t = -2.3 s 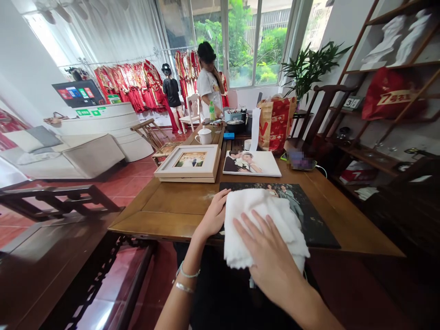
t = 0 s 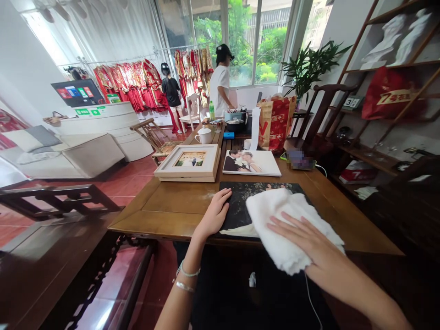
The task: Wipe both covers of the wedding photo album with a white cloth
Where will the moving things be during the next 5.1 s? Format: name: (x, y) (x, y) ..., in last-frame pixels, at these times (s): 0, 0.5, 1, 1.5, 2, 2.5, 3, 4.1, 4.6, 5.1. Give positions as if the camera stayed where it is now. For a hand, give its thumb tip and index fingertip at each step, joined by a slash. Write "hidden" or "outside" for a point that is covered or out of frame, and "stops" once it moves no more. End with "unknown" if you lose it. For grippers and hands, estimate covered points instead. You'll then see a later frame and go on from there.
white cloth: (292, 228) (286, 181) (307, 217) (292, 194) (300, 223) (284, 189) (291, 225) (283, 228) (273, 202) (275, 214)
right hand: (309, 260)/(266, 226) (288, 195)/(269, 181) (313, 241)/(280, 212) (296, 216)/(270, 194) (306, 246)/(272, 213) (282, 208)/(260, 188) (298, 255)/(262, 217) (293, 258)/(254, 220) (264, 218)/(248, 194) (268, 235)/(251, 208)

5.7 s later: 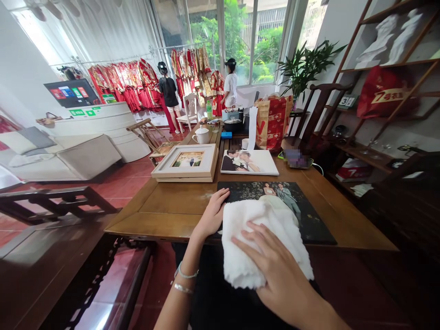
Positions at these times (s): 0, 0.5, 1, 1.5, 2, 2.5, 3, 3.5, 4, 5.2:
white cloth: (265, 241) (264, 187) (246, 182) (289, 181) (306, 222) (295, 185) (307, 196) (316, 206) (300, 182) (309, 197)
right hand: (265, 277)/(231, 240) (246, 189)/(240, 181) (245, 196)/(235, 184) (283, 192)/(273, 180) (313, 247)/(283, 220) (295, 199)/(279, 182) (309, 217)/(286, 195) (321, 230)/(292, 204) (296, 197)/(281, 179) (306, 215)/(285, 193)

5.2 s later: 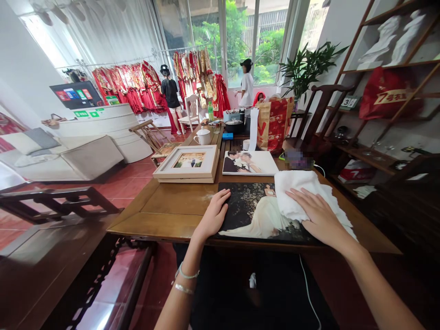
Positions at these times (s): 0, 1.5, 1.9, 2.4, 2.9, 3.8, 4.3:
white cloth: (309, 199) (315, 205) (315, 226) (298, 189) (297, 209) (274, 207) (295, 207)
right hand: (307, 216)/(286, 194) (310, 223)/(288, 199) (315, 254)/(285, 220) (290, 203)/(275, 185) (293, 230)/(268, 204) (269, 226)/(248, 201) (297, 228)/(270, 203)

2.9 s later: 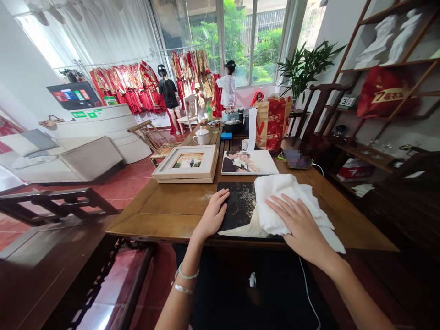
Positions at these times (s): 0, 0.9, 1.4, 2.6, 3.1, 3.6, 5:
white cloth: (295, 208) (272, 207) (292, 206) (275, 191) (275, 215) (265, 190) (284, 219)
right hand: (291, 229)/(266, 203) (267, 226)/(246, 201) (295, 227)/(268, 202) (267, 205)/(253, 187) (279, 240)/(248, 211) (256, 204)/(244, 186) (300, 246)/(264, 220)

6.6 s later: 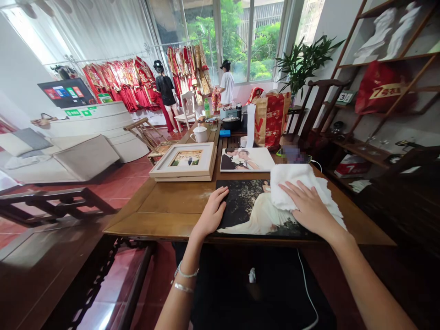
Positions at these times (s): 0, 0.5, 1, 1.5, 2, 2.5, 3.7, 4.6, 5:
white cloth: (304, 192) (301, 209) (270, 215) (295, 197) (262, 230) (287, 199) (270, 190) (293, 194) (262, 214)
right hand: (299, 207)/(281, 187) (303, 234)/(274, 205) (265, 239)/(241, 208) (286, 213)/(270, 191) (260, 263)/(231, 225) (275, 215)/(260, 193) (260, 205)/(247, 186) (281, 203)/(270, 186) (261, 240)/(235, 210)

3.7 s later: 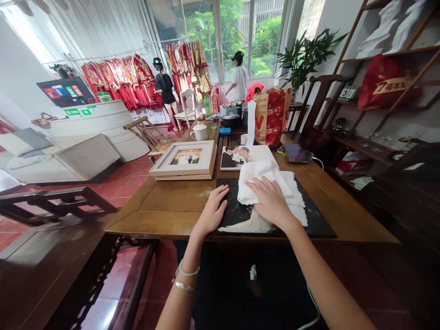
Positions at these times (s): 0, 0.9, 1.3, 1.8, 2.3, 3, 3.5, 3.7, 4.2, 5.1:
white cloth: (270, 188) (294, 191) (262, 213) (310, 204) (259, 205) (302, 198) (261, 196) (281, 191) (306, 190) (273, 191)
right hand: (261, 203)/(247, 184) (282, 201)/(270, 184) (262, 239)/(235, 209) (302, 221)/(284, 197) (249, 225)/(233, 199) (288, 207)/(276, 189) (252, 214)/(236, 192) (275, 208)/(255, 188) (288, 195)/(281, 179) (269, 207)/(249, 188)

